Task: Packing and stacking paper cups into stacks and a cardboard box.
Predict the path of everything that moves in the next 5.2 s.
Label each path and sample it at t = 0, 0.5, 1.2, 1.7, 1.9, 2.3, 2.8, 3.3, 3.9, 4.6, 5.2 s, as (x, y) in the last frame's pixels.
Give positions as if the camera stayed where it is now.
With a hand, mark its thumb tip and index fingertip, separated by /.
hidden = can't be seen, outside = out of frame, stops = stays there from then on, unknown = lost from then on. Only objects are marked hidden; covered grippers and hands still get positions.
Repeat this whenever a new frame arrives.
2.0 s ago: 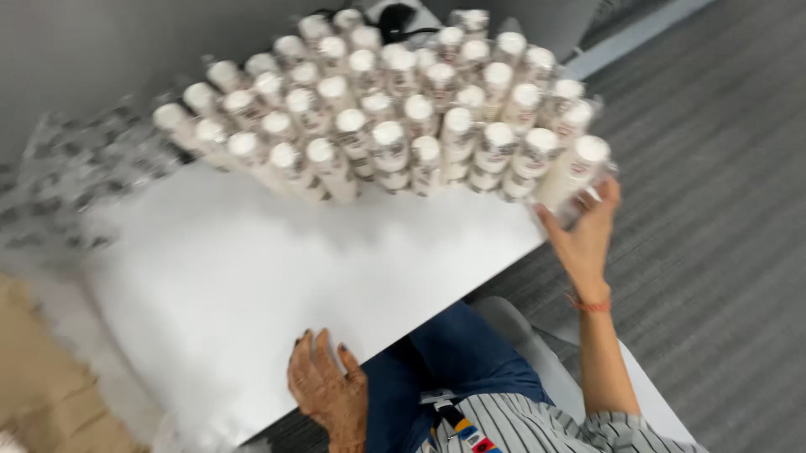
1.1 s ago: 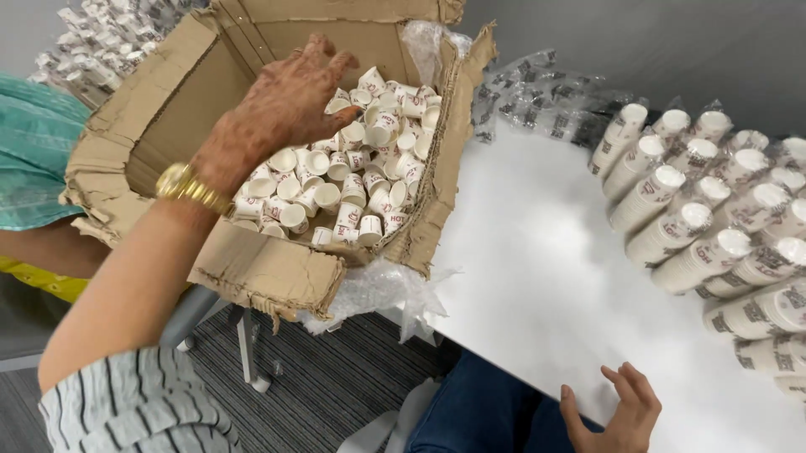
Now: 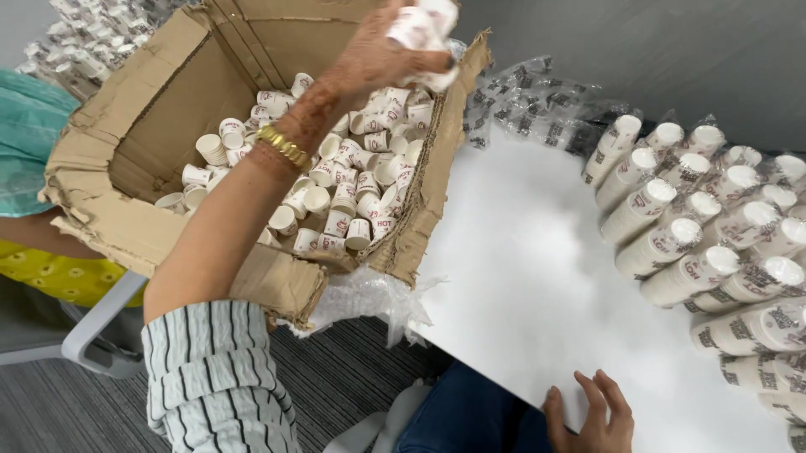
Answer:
handful of paper cups: (426, 35) (484, 170) hidden hidden hidden hidden hidden hidden hidden hidden hidden
handful of paper cups: hidden hidden (279, 165) (293, 163) (290, 153) (389, 101) (500, 177) hidden hidden hidden hidden
handful of paper cups: hidden hidden hidden hidden hidden hidden hidden (346, 204) (359, 212) (494, 122) hidden
left hand: (445, 70)/(425, 16) (529, 123)/(512, 52) (310, 210)/(291, 163) (319, 187)/(307, 166) (309, 173)/(304, 159) (391, 102)/(393, 94) (514, 156)/(532, 125) (349, 157)/(321, 129) (339, 247)/(372, 211) (487, 159)/(479, 141) (457, 394)/(464, 338)
right hand: (555, 391)/(580, 379) (560, 399)/(583, 384) (550, 399)/(575, 382) (501, 392)/(521, 358) (500, 391)/(520, 361) (496, 393)/(513, 364) (499, 391)/(516, 367) (498, 389)/(511, 369) (495, 390)/(506, 367) (496, 388)/(507, 369) (495, 373)/(511, 344)

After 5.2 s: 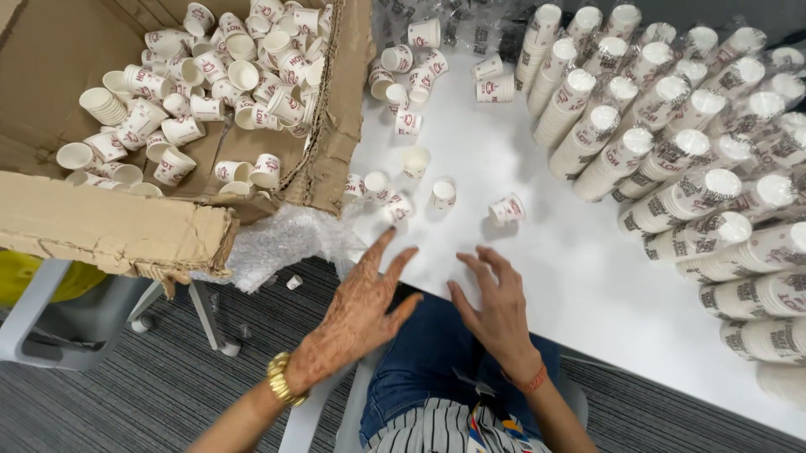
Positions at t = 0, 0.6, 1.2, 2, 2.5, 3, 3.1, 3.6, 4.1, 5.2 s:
white printed paper cup: (506, 210) (544, 231) (531, 230) (489, 238) (482, 242) hidden hidden hidden hidden hidden
white printed paper cup: (443, 194) (443, 194) (443, 194) (443, 194) (448, 179) (498, 247) hidden hidden hidden hidden
white printed paper cup: (397, 206) (397, 206) (438, 150) hidden hidden hidden hidden hidden hidden hidden
white printed paper cup: (353, 186) (353, 186) (353, 186) (353, 186) (359, 186) (428, 207) (468, 212) hidden hidden hidden
white printed paper cup: (375, 186) (375, 186) (375, 186) (375, 186) (375, 186) (375, 186) (375, 186) (475, 196) (482, 194) hidden
left hand: (421, 310)/(420, 257) (435, 215)/(416, 180) (424, 186)/(411, 156) (445, 247)/(436, 210) (421, 223)/(402, 192) (432, 208)/(410, 183) (474, 224)/(454, 193) (490, 229)/(473, 205) (501, 185)/(485, 188) (556, 256)/(573, 197)
right hand: (454, 285)/(465, 255) (521, 237)/(555, 213) (527, 239)/(550, 229) (479, 248)/(491, 215) (440, 190)/(458, 172) (484, 264)/(502, 237) (481, 271)/(507, 233) (511, 276)/(541, 241) (508, 267)/(531, 241) (522, 276)/(539, 248)

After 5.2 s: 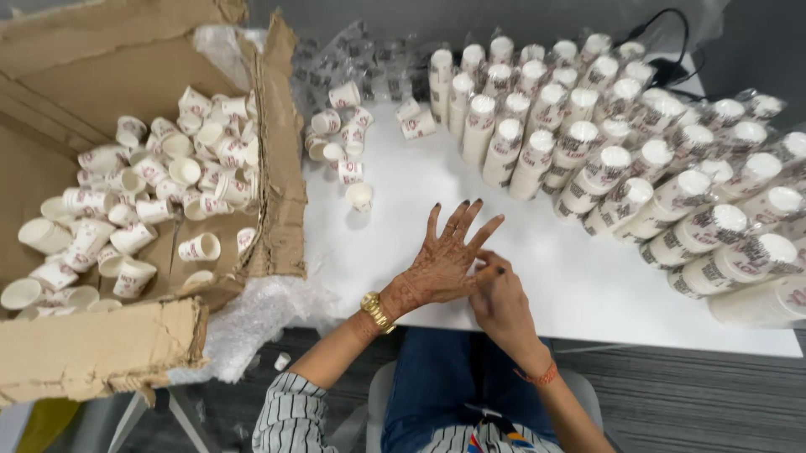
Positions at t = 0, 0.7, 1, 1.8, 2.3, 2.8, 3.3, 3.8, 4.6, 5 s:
white printed paper cup: (418, 123) (418, 123) (421, 122) (542, 214) (542, 214) (501, 226) hidden hidden hidden hidden
white printed paper cup: hidden hidden hidden (408, 131) (429, 175) (421, 198) (412, 171) hidden hidden hidden
white printed paper cup: hidden hidden hidden hidden hidden hidden (429, 200) (429, 200) (480, 224) (465, 237)
left hand: (499, 268)/(496, 213) (425, 147)/(413, 125) (427, 152)/(412, 119) (411, 172)/(396, 128) (429, 212)/(428, 192) (415, 196)/(419, 204) (355, 164)/(350, 146) (370, 105)/(364, 68) (416, 229)/(417, 217) (409, 233)/(407, 225)
right hand: (476, 294)/(482, 264) (474, 290)/(477, 257) (471, 288)/(479, 252) (474, 287)/(483, 251) (473, 253)/(473, 225) (460, 221)/(474, 199) (506, 253)/(508, 237) (500, 283)/(505, 271) (471, 233)/(483, 211) (425, 234)/(425, 202)

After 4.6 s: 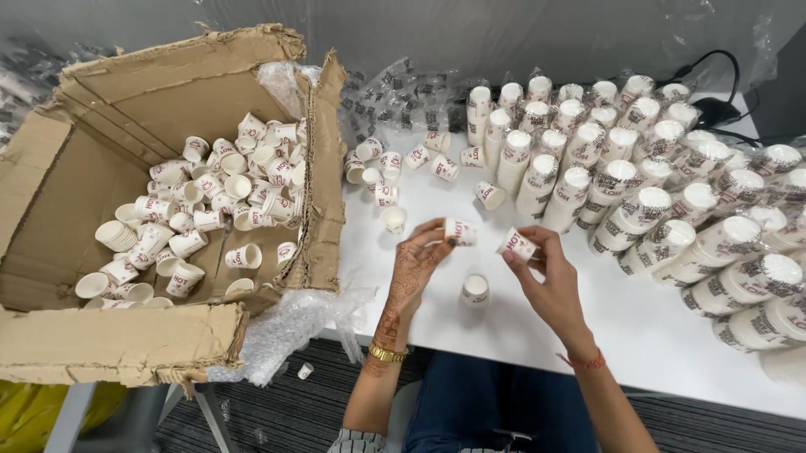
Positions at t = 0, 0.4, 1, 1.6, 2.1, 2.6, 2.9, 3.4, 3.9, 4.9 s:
white printed paper cup: (461, 232) (450, 235) (427, 252) (418, 245) (403, 254) (443, 244) (443, 244) (443, 244) (443, 244) hidden
white printed paper cup: (518, 245) (502, 257) hidden hidden hidden hidden hidden hidden hidden hidden
white printed paper cup: hidden hidden hidden hidden (438, 216) (459, 221) stops
white printed paper cup: (437, 141) (437, 141) (437, 141) (437, 141) (437, 141) (435, 149) (434, 154) (449, 145) (463, 180) (476, 177)
white printed paper cup: hidden hidden hidden hidden hidden hidden hidden (392, 152) (431, 170) (446, 238)
left hand: (452, 245)/(454, 234) (445, 249)/(443, 242) (424, 280)/(404, 266) (399, 259)/(407, 244) (397, 269)/(396, 261) (375, 175)/(356, 157) (386, 168)/(373, 153) (398, 163)/(391, 152) (412, 181)/(417, 159) (456, 243)/(439, 211)
right hand: (508, 254)/(521, 233) (462, 251)/(464, 220) (439, 167)/(441, 143) (422, 261)/(418, 230) (433, 233)/(429, 206) (425, 148)/(429, 122) (427, 164)/(437, 141) (434, 152)/(461, 128) (451, 184)/(474, 161) (469, 173)/(479, 163)

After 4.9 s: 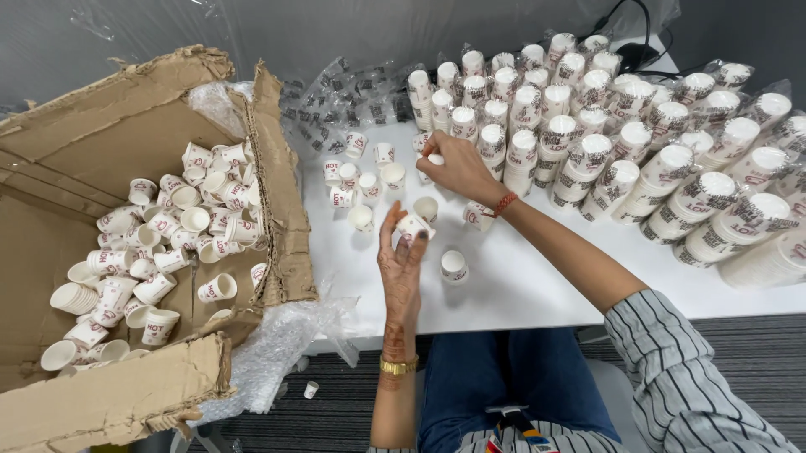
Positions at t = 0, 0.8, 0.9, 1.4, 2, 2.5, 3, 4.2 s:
short stack of paper cups: (453, 267) (453, 267) (453, 267) (453, 267) (453, 267) (459, 263) (449, 241) (440, 243)
white printed paper cup: (413, 229) (417, 236) (407, 247) (381, 291) (436, 257) (460, 256) hidden hidden
white printed paper cup: (477, 215) (477, 215) (477, 215) (477, 215) (488, 212) (451, 223) (452, 210) hidden
white printed paper cup: hidden hidden hidden (424, 235) (424, 235) (424, 235) (424, 235) (390, 224)
left hand: (423, 232)/(401, 205) (430, 250)/(392, 223) (421, 257)/(393, 234) (373, 299)/(367, 283) (447, 267)/(421, 251) (474, 270)/(447, 249) (458, 262)/(431, 238) (399, 232)/(375, 216)
right hand: (422, 162)/(430, 150) (403, 248)/(403, 236) (405, 242)/(407, 220) (440, 282)/(438, 269) (490, 228)/(485, 212) (461, 231)/(456, 193) (451, 223)/(456, 195) (434, 256)/(433, 224)

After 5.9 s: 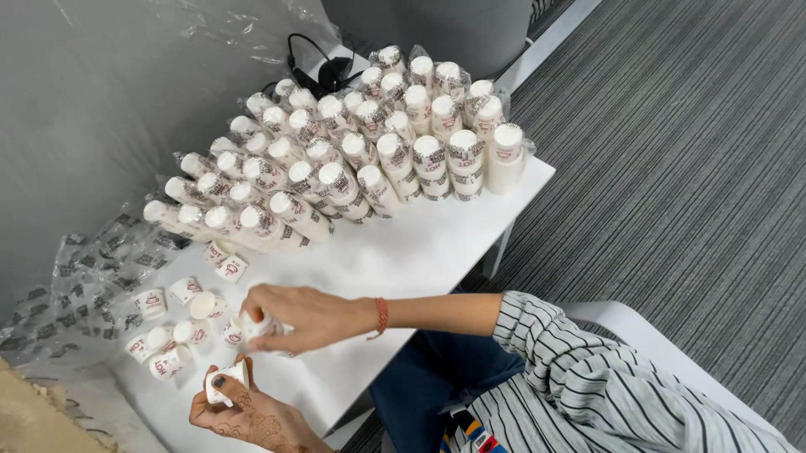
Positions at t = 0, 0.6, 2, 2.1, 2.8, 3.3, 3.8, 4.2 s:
short stack of paper cups: (267, 335) (286, 352) (304, 366) (304, 366) (296, 361) (306, 353) (302, 354) (299, 364)
white printed paper cup: (234, 332) (234, 332) (221, 368) (227, 380) hidden hidden hidden hidden
white printed paper cup: (230, 267) (230, 267) (216, 302) (215, 301) (262, 384) hidden hidden hidden
white printed paper cup: (206, 306) (206, 306) (206, 306) (206, 306) (206, 306) (217, 304) (229, 302) (281, 342)
left hand: (247, 419)/(230, 423) (233, 373)/(218, 378) (231, 376)/(211, 370) (233, 382)/(216, 372) (321, 354)/(287, 348) (330, 359)/(275, 364) (323, 362)/(283, 364) (320, 363)/(282, 365)
right hand: (262, 349)/(262, 320) (296, 370)/(267, 351) (259, 314)/(234, 300) (255, 313)/(237, 302) (269, 371)/(259, 367) (207, 349)/(182, 343) (212, 335)/(205, 311) (277, 371)/(244, 356)

